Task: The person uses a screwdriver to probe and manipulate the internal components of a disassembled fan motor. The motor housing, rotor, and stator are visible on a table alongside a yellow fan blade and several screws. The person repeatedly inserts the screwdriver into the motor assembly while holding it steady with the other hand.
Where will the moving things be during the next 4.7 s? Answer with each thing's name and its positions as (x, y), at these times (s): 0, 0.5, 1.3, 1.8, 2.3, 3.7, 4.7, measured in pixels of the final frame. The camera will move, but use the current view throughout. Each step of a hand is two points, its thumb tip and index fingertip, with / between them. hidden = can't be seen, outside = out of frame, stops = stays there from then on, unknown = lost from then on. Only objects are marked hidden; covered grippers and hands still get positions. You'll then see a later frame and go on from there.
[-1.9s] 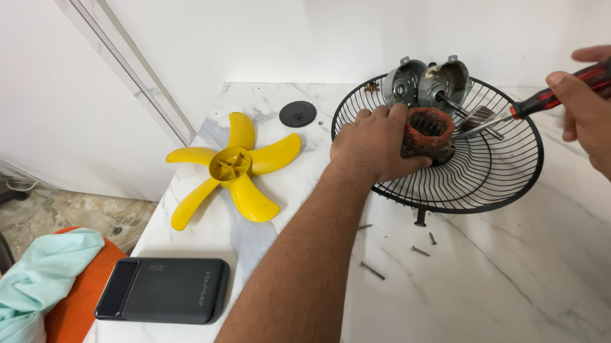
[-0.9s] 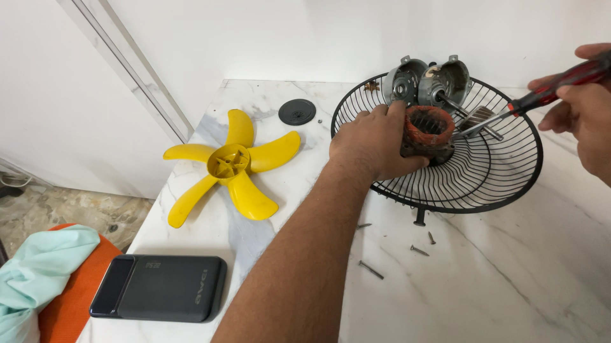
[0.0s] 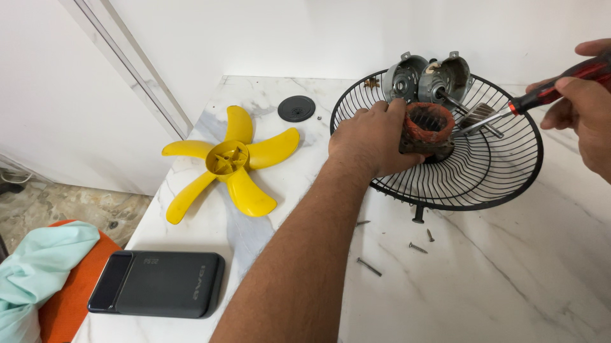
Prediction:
red and black screwdriver: (531, 100) (529, 100) (530, 99) (530, 97) (531, 98) (532, 95) (532, 83)
left hand: (422, 167)/(397, 118) (422, 171)/(399, 104) (424, 166)/(407, 97) (431, 162)/(400, 115) (431, 162)/(400, 117) (435, 165)/(393, 119) (423, 155)/(392, 101)
right hand: (571, 82)/(582, 60) (569, 84)/(581, 61) (570, 86)/(579, 61) (567, 87)/(577, 63) (576, 80)/(576, 67) (567, 87)/(574, 64) (585, 83)/(588, 66)

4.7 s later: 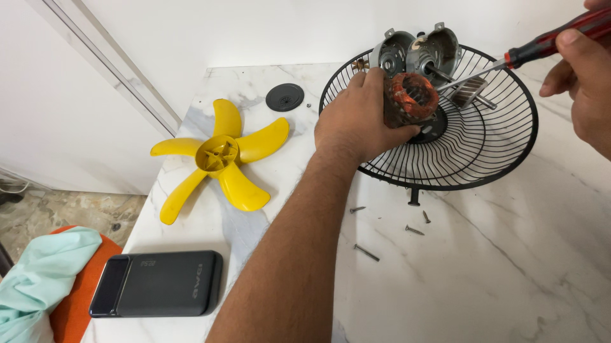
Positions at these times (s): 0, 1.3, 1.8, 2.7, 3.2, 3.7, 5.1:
red and black screwdriver: (525, 53) (529, 61) (526, 63) (527, 67) (529, 63) (527, 62) (523, 67)
right hand: (580, 50)/(584, 31) (577, 51)/(580, 26) (570, 53)/(580, 22) (570, 46)/(582, 30) (568, 47)/(582, 19) (554, 41)/(574, 15) (556, 53)/(562, 33)

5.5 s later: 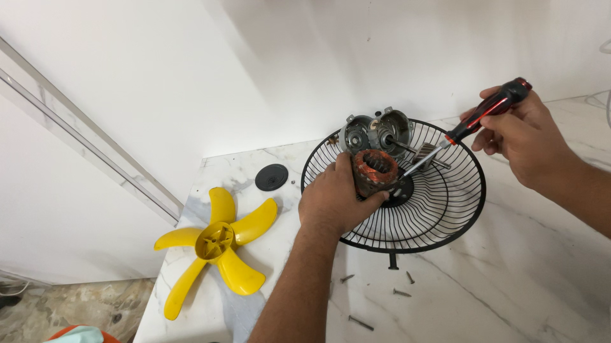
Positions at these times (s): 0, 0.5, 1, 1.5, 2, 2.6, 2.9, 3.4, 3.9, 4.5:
right hand: (485, 119)/(487, 100) (486, 114)/(493, 98) (483, 108)/(493, 98) (483, 116)/(485, 100) (487, 122)/(485, 96) (480, 113)/(482, 106) (480, 117)/(483, 102) (474, 120)/(475, 114) (479, 115)/(477, 120) (481, 118)/(473, 112)

